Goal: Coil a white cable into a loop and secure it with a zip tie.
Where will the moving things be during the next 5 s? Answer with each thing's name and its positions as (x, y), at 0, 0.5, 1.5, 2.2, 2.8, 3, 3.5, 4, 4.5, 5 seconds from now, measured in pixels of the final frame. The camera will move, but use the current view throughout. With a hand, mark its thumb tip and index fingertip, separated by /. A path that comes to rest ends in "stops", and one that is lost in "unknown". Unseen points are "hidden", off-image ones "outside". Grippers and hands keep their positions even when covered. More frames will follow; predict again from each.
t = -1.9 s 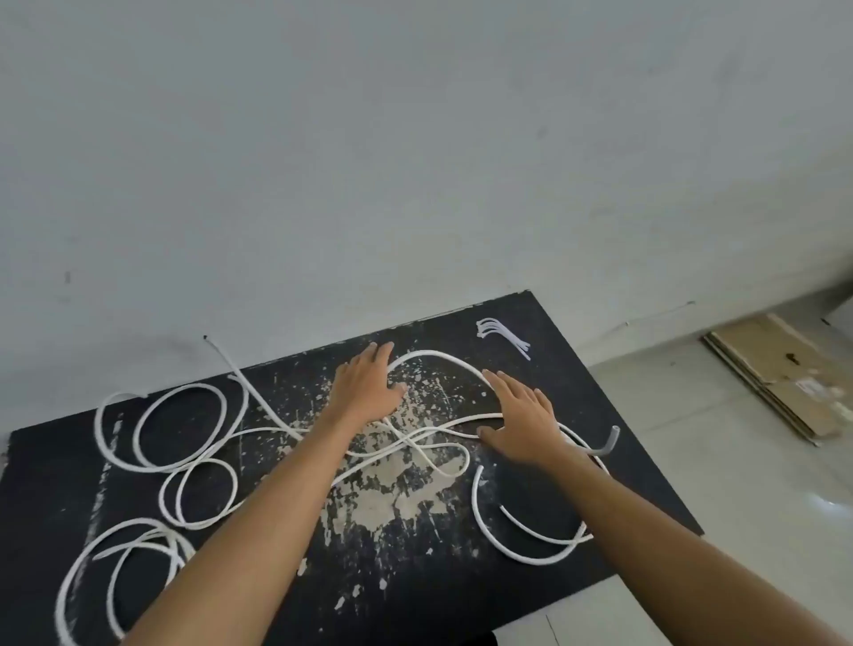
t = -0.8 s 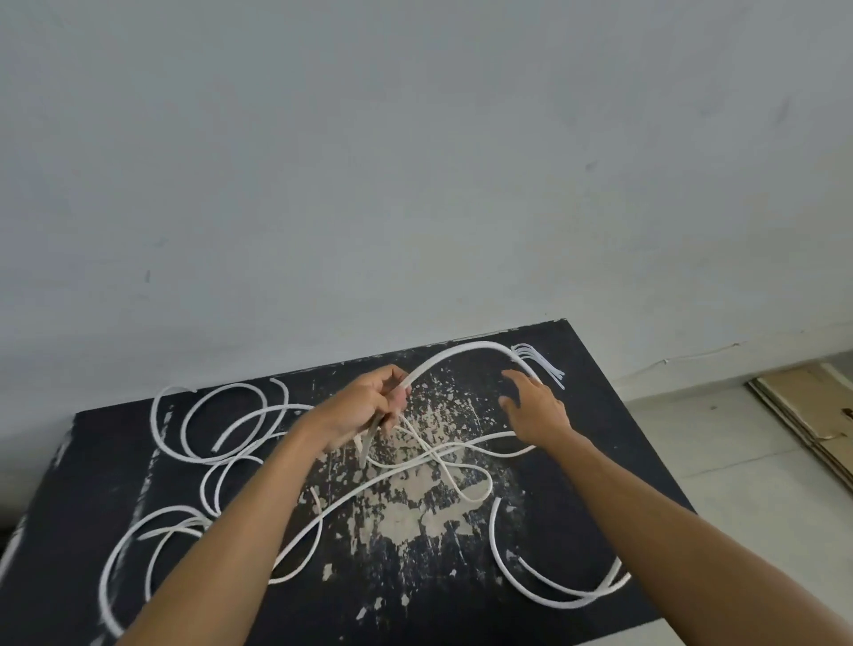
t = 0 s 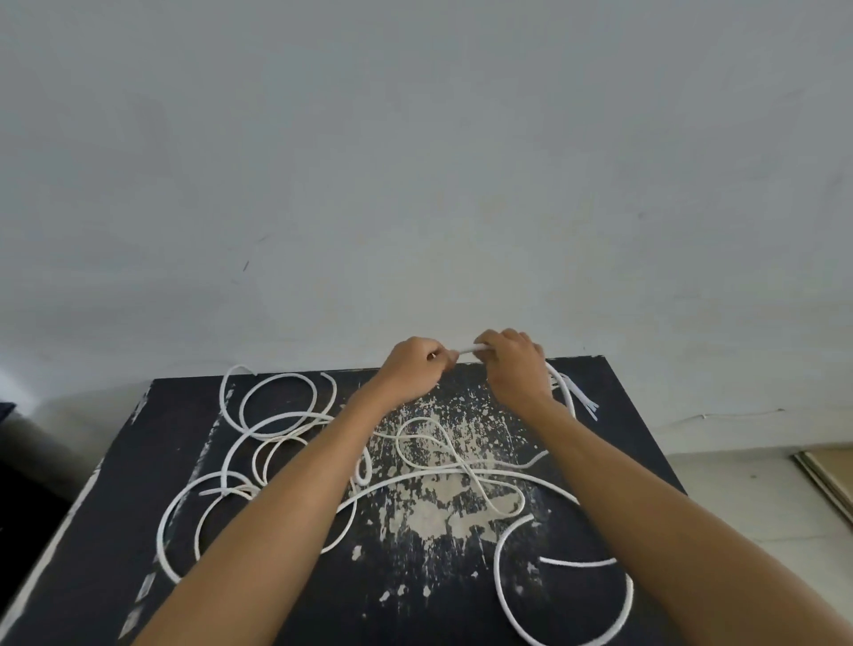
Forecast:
thick white cable: (464, 350) (429, 314) (369, 297) (356, 329) (355, 384) (365, 416) (362, 416) (375, 431) (380, 439) (370, 434)
left hand: (453, 353)/(451, 369) (398, 319)/(405, 340) (414, 380)/(395, 352) (364, 356)/(372, 339) (355, 353)/(376, 340) (383, 361)/(395, 367) (383, 361)/(388, 360) (379, 351)/(390, 343) (367, 316)/(391, 342) (350, 315)/(348, 354)
right hand: (484, 345)/(481, 345) (531, 354)/(528, 368) (457, 337)/(438, 340) (465, 290)/(454, 301) (431, 310)/(420, 312) (387, 325)/(385, 335) (383, 349)/(382, 345) (419, 320)/(429, 323) (425, 315)/(435, 326) (471, 341)/(436, 363)

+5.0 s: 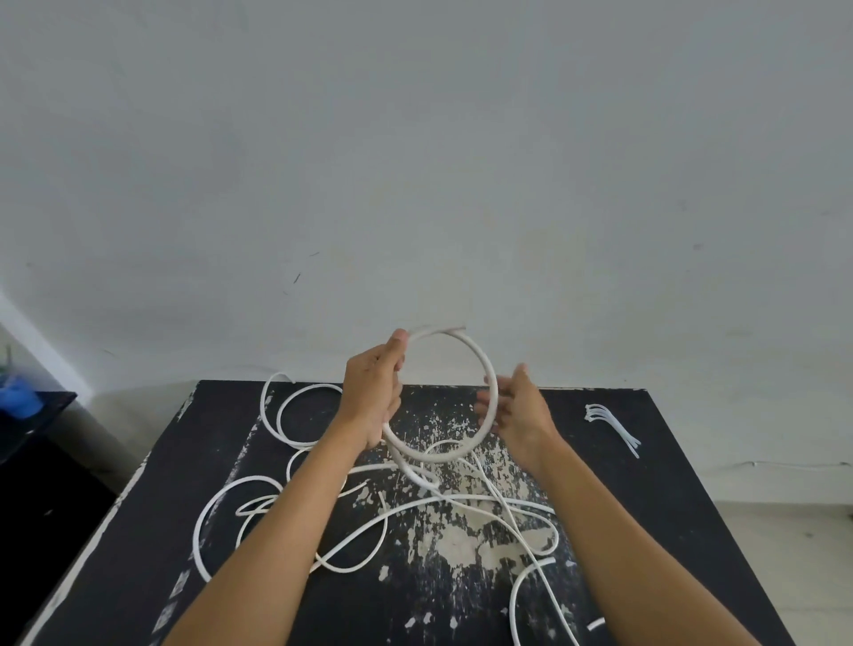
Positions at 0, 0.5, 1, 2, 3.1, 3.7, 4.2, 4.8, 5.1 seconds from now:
thick white cable: (416, 454) (417, 440) (415, 457) (423, 468) (448, 482) (433, 503) (437, 505) (415, 507) (401, 504)
left hand: (401, 333)/(397, 372) (396, 312)/(392, 353) (403, 330)/(386, 369) (432, 315)/(429, 340) (432, 350)/(414, 351) (422, 363)/(427, 358) (414, 369)/(413, 374) (401, 373)/(409, 357) (403, 362)/(409, 347)
right hand: (517, 367)/(479, 386) (470, 422)/(450, 453) (508, 347)/(490, 355) (464, 350)/(463, 352) (485, 359)/(474, 385) (450, 355)/(449, 347) (471, 361)/(468, 357) (460, 369)/(459, 366) (448, 346)/(434, 345)

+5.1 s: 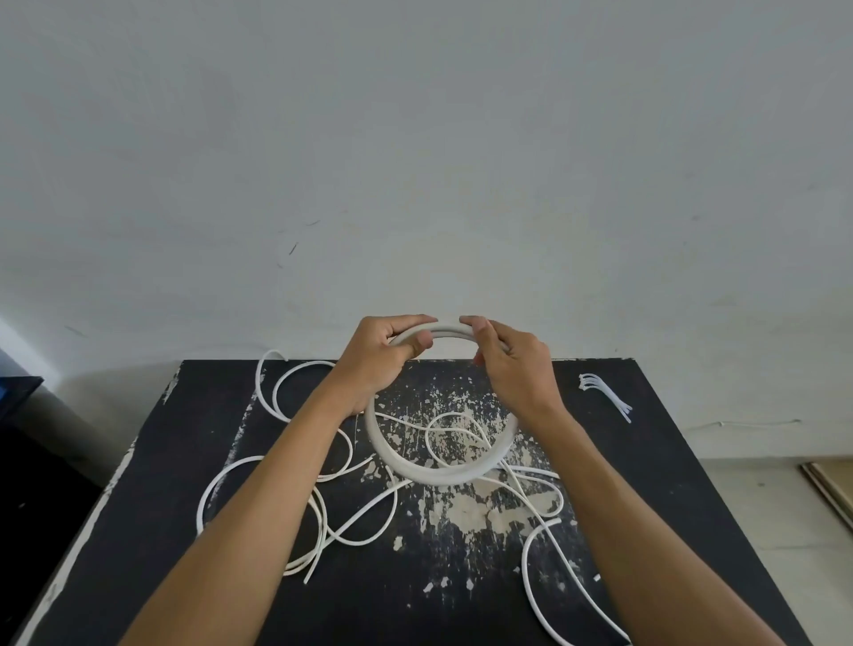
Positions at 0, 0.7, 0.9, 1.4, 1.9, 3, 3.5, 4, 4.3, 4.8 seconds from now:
thick white cable: (440, 476) (436, 472) (456, 447) (532, 428) (536, 406) (517, 417) (473, 452) (447, 444) (452, 444) (447, 438)
white zip tie: hidden hidden hidden hidden hidden (528, 344) (489, 361) (471, 350) (471, 353) (454, 318)
left hand: (433, 333)/(440, 318) (438, 338)/(431, 350) (462, 317)/(454, 327) (541, 339)/(541, 345) (534, 336)/(534, 343) (516, 333)/(520, 340) (476, 339)/(473, 342) (477, 340)/(451, 318) (479, 369)/(455, 320) (459, 310)/(443, 345)
right hand: (481, 316)/(463, 315) (488, 336)/(478, 338) (513, 321)/(495, 333) (585, 343)/(557, 358) (597, 387)/(594, 380) (531, 311)/(531, 314) (490, 321)/(488, 326) (472, 309)/(471, 315) (471, 306)/(472, 313) (452, 305)/(453, 309)

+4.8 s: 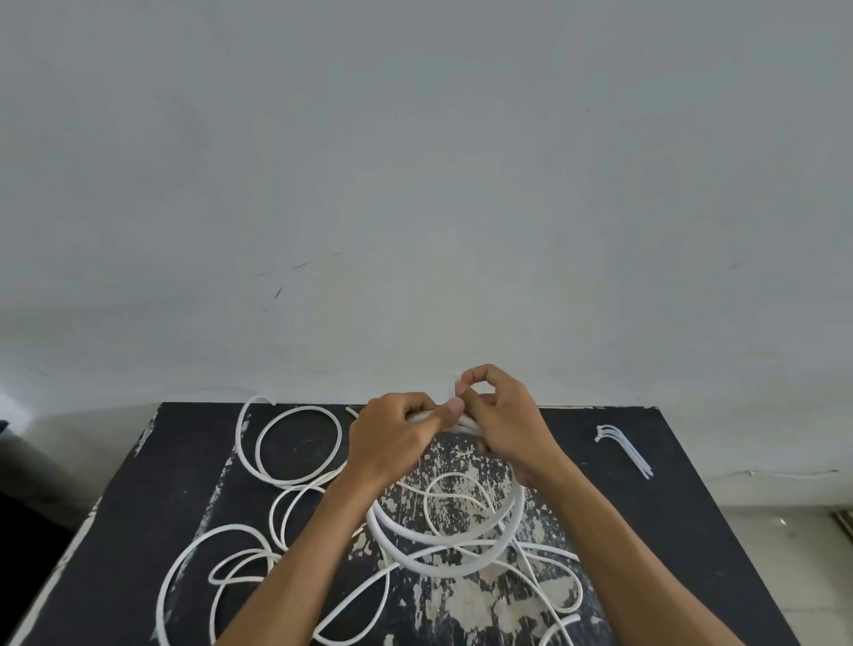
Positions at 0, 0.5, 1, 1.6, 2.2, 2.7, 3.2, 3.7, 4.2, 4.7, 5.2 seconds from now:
thick white cable: (445, 565) (447, 557) (445, 563) (443, 563) (442, 549) (454, 564) (461, 575) (462, 589) (460, 578) (454, 577) (474, 566)
white zip tie: (457, 400) (462, 386) (459, 398) (458, 413) (447, 420) (454, 419) (464, 421) (471, 427) (461, 418) (468, 425) (503, 421)
left hand: (464, 398)/(443, 431) (474, 398)/(456, 433) (466, 395)/(451, 439) (462, 401)/(456, 401) (455, 398)/(456, 422) (455, 395)/(446, 446) (460, 410)/(454, 446) (474, 429)/(474, 452) (468, 407)/(468, 439) (460, 424)/(466, 429) (433, 453)/(413, 416)
right hand: (455, 381)/(456, 386) (462, 383)/(459, 379) (461, 400)/(457, 397) (470, 380)/(455, 398) (460, 386)/(457, 399) (457, 386)/(455, 402) (469, 389)/(469, 403) (466, 402)/(466, 416) (465, 389)/(459, 419) (475, 432)/(468, 442) (509, 427)/(495, 436)

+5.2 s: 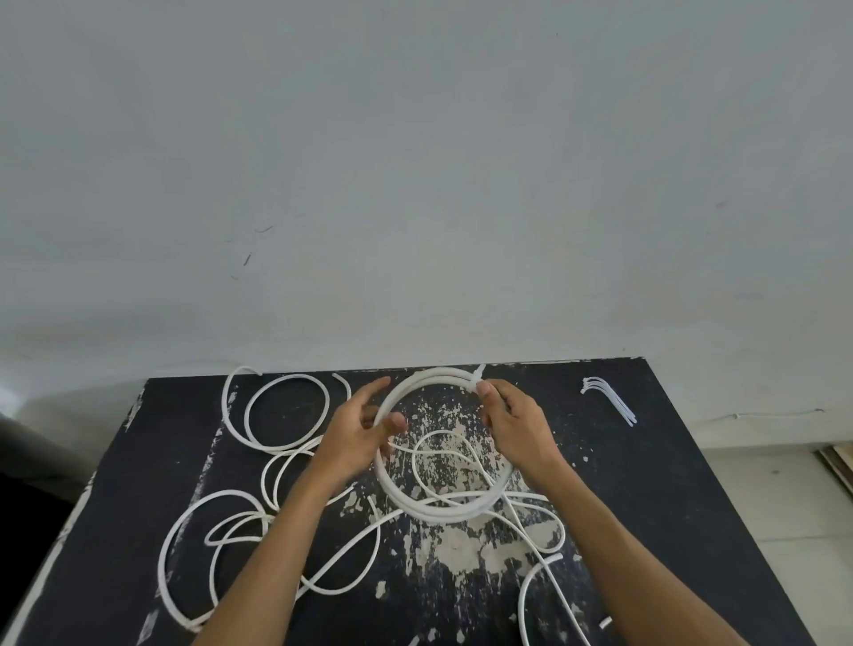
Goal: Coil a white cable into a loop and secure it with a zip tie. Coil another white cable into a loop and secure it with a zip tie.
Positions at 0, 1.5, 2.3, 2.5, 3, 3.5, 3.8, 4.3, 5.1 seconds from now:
thick white cable: (444, 514) (687, 474) (675, 523) stops
white zip tie: (477, 376) (717, 458) (711, 479) stops
left hand: (407, 411)/(389, 376) (620, 467)/(610, 449) (545, 455)/(544, 444) (485, 469)/(488, 459) (477, 514)/(487, 503) (526, 549)/(545, 532) (504, 464)/(509, 470) (481, 406)/(484, 421) (434, 337)/(439, 358)
right hand: (483, 382)/(470, 391) (694, 500)/(712, 466) (633, 489)/(635, 452) (593, 489)/(596, 454) (565, 565)/(565, 545) (555, 584)/(547, 571) (535, 503)/(534, 512) (511, 424)/(505, 444) (527, 395)/(520, 411)

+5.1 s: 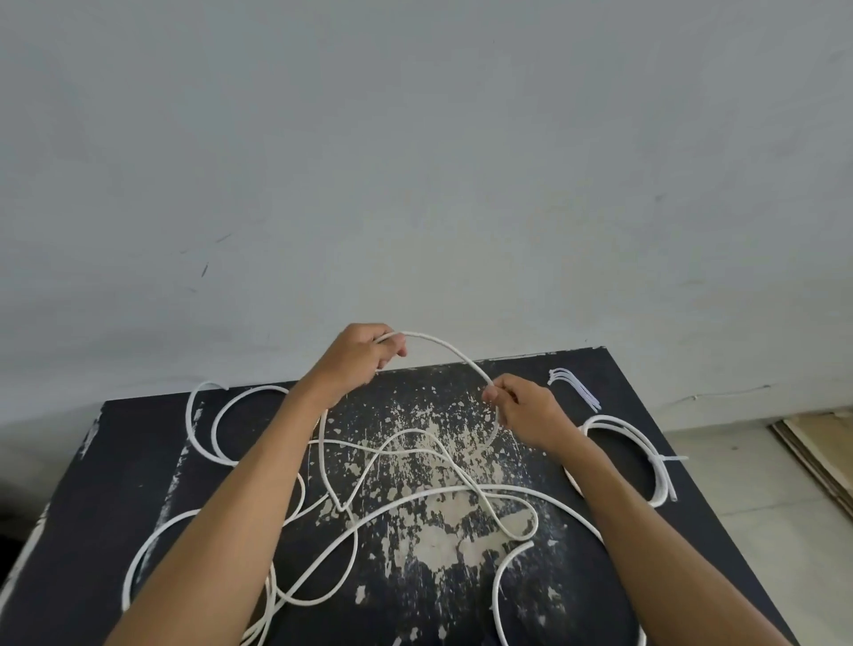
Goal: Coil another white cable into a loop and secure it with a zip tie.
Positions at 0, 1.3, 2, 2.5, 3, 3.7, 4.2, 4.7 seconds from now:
thin white cable: (524, 538) (519, 531) (517, 530) (524, 526) (524, 530) (523, 528) (527, 516) (529, 517)
left hand: (397, 336)/(403, 356) (384, 345)/(393, 373) (364, 351)/(374, 382) (371, 347)/(374, 373) (351, 364)/(377, 358) (380, 338)/(398, 353) (380, 341)/(394, 355) (369, 357)/(389, 362)
right hand: (492, 387)/(486, 403) (442, 346)/(430, 345) (376, 363)/(384, 360) (376, 367)/(383, 356) (412, 343)/(417, 345) (413, 332)/(409, 339) (400, 346)/(401, 353) (432, 316)/(417, 330)

